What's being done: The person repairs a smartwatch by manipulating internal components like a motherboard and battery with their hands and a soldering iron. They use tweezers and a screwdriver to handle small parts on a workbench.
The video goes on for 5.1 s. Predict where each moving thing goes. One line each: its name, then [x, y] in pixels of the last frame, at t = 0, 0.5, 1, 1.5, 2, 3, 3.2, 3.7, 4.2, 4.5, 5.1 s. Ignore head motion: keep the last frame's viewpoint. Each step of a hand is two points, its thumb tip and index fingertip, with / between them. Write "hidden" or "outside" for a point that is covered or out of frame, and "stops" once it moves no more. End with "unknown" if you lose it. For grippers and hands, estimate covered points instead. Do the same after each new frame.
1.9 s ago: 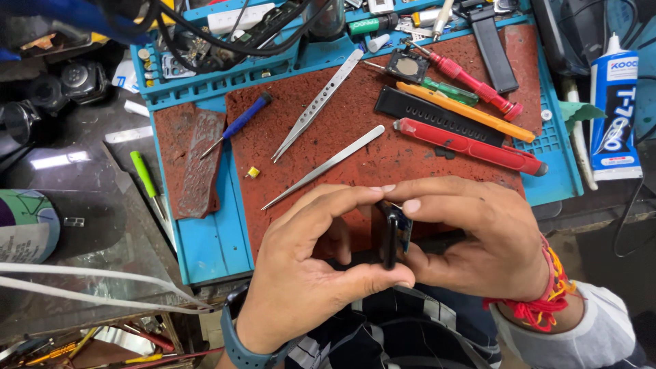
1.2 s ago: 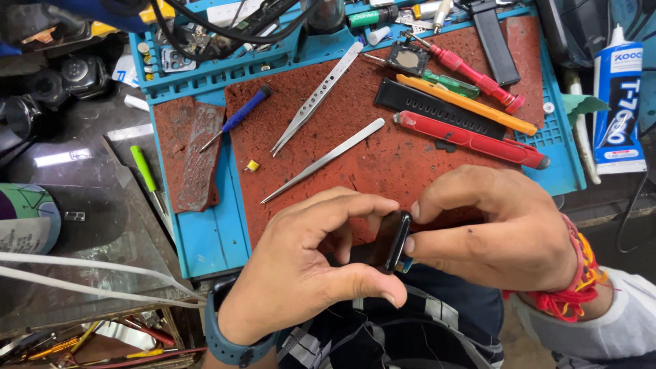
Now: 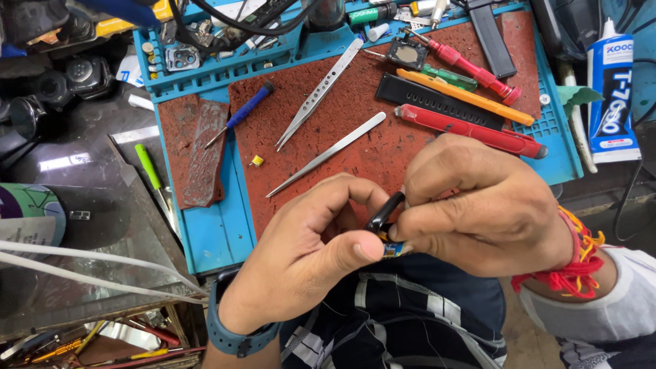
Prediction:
black smartwatch display case: [384, 214] [398, 217] [403, 207] [394, 196] [386, 196] [389, 193] [389, 192] [390, 194] [386, 195] [368, 197] [346, 205]
blue circuit board with attached battery: [393, 247] hidden hidden hidden [399, 193] [399, 171] [398, 169] [397, 168] [402, 168] [417, 157] [447, 172]
left hand: [380, 243]/[387, 214] [412, 267]/[394, 204] [418, 254]/[394, 168] [408, 244]/[384, 156] [391, 238]/[379, 152] [395, 213]/[385, 170] [392, 215]/[388, 172] [388, 215]/[390, 172] [398, 219]/[380, 164] [394, 219]/[358, 153] [374, 228]/[337, 163]
right hand: [397, 259]/[398, 231] [414, 236]/[416, 216] [426, 198]/[433, 198] [422, 197]/[430, 169] [412, 207]/[422, 176] [412, 195]/[410, 179] [411, 193]/[407, 175] [402, 188]/[405, 175] [424, 186]/[421, 173] [438, 170]/[441, 157] [474, 171]/[474, 150]

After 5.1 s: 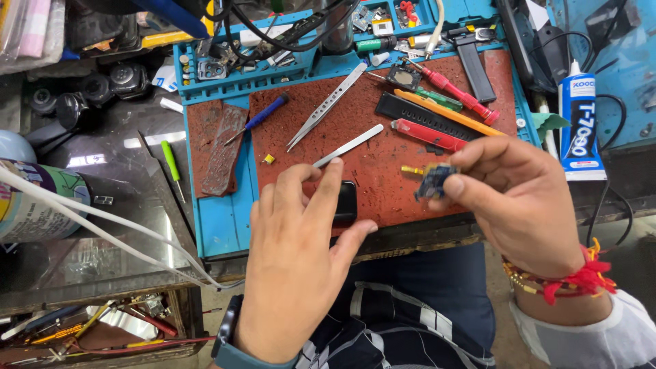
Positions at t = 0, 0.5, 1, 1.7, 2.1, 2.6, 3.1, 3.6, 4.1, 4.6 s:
blue circuit board with attached battery: [435, 181] [409, 258] [403, 264] [404, 261] [403, 263] [402, 259] [413, 269] [414, 275] [425, 286] [413, 274]
left hand: [367, 225]/[338, 165] [383, 246]/[379, 210] [397, 303]/[388, 231] [403, 287]/[395, 234] [403, 284]/[397, 235] [391, 281]/[381, 218] [407, 291]/[391, 249] [408, 292]/[408, 276] [418, 304]/[414, 285] [407, 284]/[392, 251]
right hand: [457, 182]/[458, 163] [432, 265]/[446, 254] [414, 284]/[425, 275] [427, 264]/[423, 238] [424, 261]/[414, 241] [426, 263]/[422, 248] [433, 281]/[433, 261] [427, 288]/[426, 268] [433, 295]/[436, 276] [424, 295]/[429, 271]

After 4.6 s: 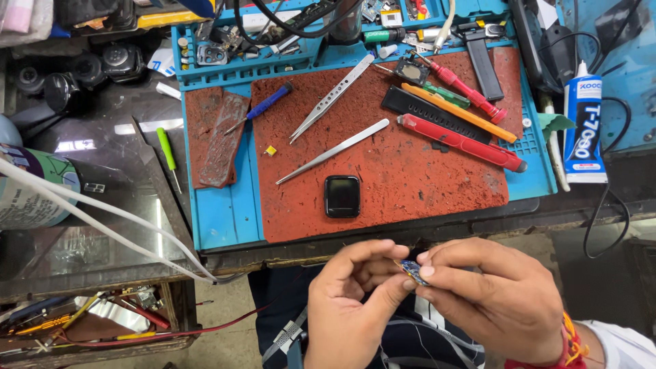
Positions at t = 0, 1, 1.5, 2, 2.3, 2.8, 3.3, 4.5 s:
blue circuit board with attached battery: [413, 272] [373, 256] [380, 256] [377, 264] [397, 265] [405, 266] [414, 259] [409, 265]
black watch back cover with round center: [411, 72] [407, 104] [405, 121] [410, 193] [416, 194] stops
translucent green screwdriver: [430, 88] [429, 112] [428, 126] [432, 134] stops
left hand: [406, 282]/[392, 249] [372, 268]/[365, 250] [378, 269]/[369, 248] [362, 267]/[366, 239] [385, 273]/[379, 247] [402, 286]/[396, 253] [400, 281]/[397, 251] [400, 281]/[396, 257]
right hand: [423, 293]/[430, 269] [422, 55]/[431, 53] [421, 139]/[423, 129] [421, 220]/[422, 199] [405, 300]/[413, 258] [417, 274]/[421, 255] [445, 257]/[450, 244] [427, 268]/[424, 253]

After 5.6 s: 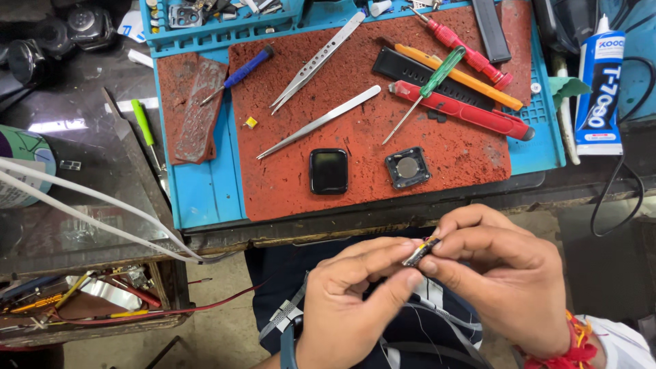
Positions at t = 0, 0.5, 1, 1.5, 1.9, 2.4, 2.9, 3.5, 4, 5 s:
blue circuit board with attached battery: [421, 251] [416, 249] [459, 185] [440, 176] [434, 183] [426, 190] [422, 191] [418, 197] [422, 203] [410, 236]
black watch back cover with round center: [408, 167] [408, 167] [408, 167] [425, 160] [414, 190] [419, 182] [414, 189] [413, 195] [414, 202] [409, 238]
left hand: [407, 278]/[413, 249] [401, 267]/[380, 211] [405, 211]/[386, 145] [419, 201]/[412, 122] [415, 210]/[418, 156] [412, 221]/[409, 169] [414, 225]/[405, 173] [400, 216]/[402, 174] [415, 238]/[409, 180] [393, 251]/[400, 189]
right hand: [436, 267]/[438, 250] [432, 264]/[422, 241] [470, 195]/[466, 177] [454, 182]/[462, 149] [450, 193]/[458, 161] [444, 209]/[453, 178] [440, 207]/[451, 182] [435, 221]/[448, 183] [433, 224]/[443, 196] [441, 257]/[427, 210]

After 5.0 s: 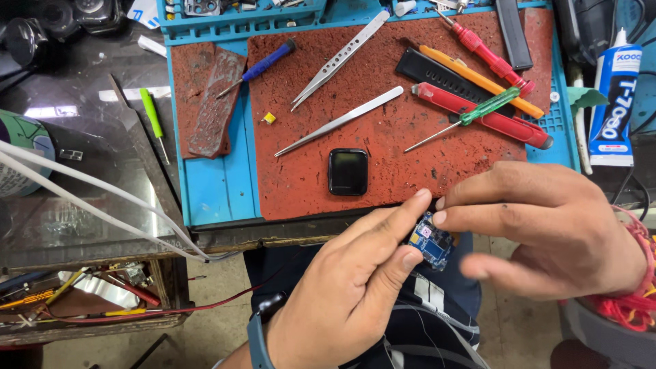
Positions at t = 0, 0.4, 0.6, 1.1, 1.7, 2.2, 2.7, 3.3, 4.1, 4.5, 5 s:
blue circuit board with attached battery: [432, 242] [429, 250] [425, 248] [424, 243] [430, 250] [432, 259] [430, 260] [435, 261] [436, 266] [432, 269] [429, 275]
black watch back cover with round center: [426, 243] [423, 252] [420, 250] [419, 245] hidden hidden hidden hidden [426, 275] [424, 276] [420, 280]
left hand: [417, 257]/[424, 194] [417, 255]/[426, 213] [415, 252]/[425, 210] [412, 251]/[416, 205] [415, 264]/[419, 214] [420, 268]/[423, 215] [423, 270]/[423, 223] [421, 271]/[425, 219] [460, 318]/[431, 222] [454, 326]/[422, 225] [447, 337]/[406, 249]
right hand: [458, 264]/[448, 216] [445, 234]/[447, 211] [442, 230]/[445, 211] [441, 246]/[436, 207] [436, 264]/[440, 215] [438, 269]/[440, 219] [435, 269]/[439, 227] [436, 271]/[447, 219] [435, 278]/[448, 226] [445, 291]/[445, 228] [451, 302]/[441, 235]

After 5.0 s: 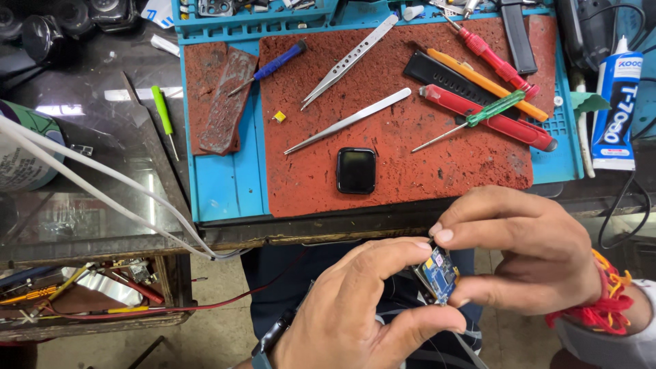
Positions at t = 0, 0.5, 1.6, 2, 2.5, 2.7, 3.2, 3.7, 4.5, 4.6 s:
blue circuit board with attached battery: [437, 274] [437, 274] [438, 266] [436, 260] [434, 253] [437, 254] [442, 258] [448, 259] [422, 231] [421, 231]
black watch back cover with round center: [427, 278] [426, 278] [429, 271] [427, 264] [424, 257] [427, 259] [431, 263] [437, 264] [413, 239] [412, 239]
left hand: [455, 334]/[414, 247] [453, 332]/[415, 249] [457, 320]/[425, 242] [453, 308]/[422, 231] [451, 300]/[415, 227] [454, 302]/[416, 230] [463, 307]/[417, 236] [470, 306]/[424, 240] [444, 272]/[408, 212] [442, 271]/[406, 214]
right hand: [458, 301]/[449, 234] [451, 303]/[452, 239] [450, 248]/[453, 233] [447, 243]/[451, 230] [431, 250]/[444, 225] [427, 262]/[447, 226] [431, 256]/[451, 225] [438, 252]/[459, 223] [439, 227]/[438, 210] [438, 226]/[437, 208]

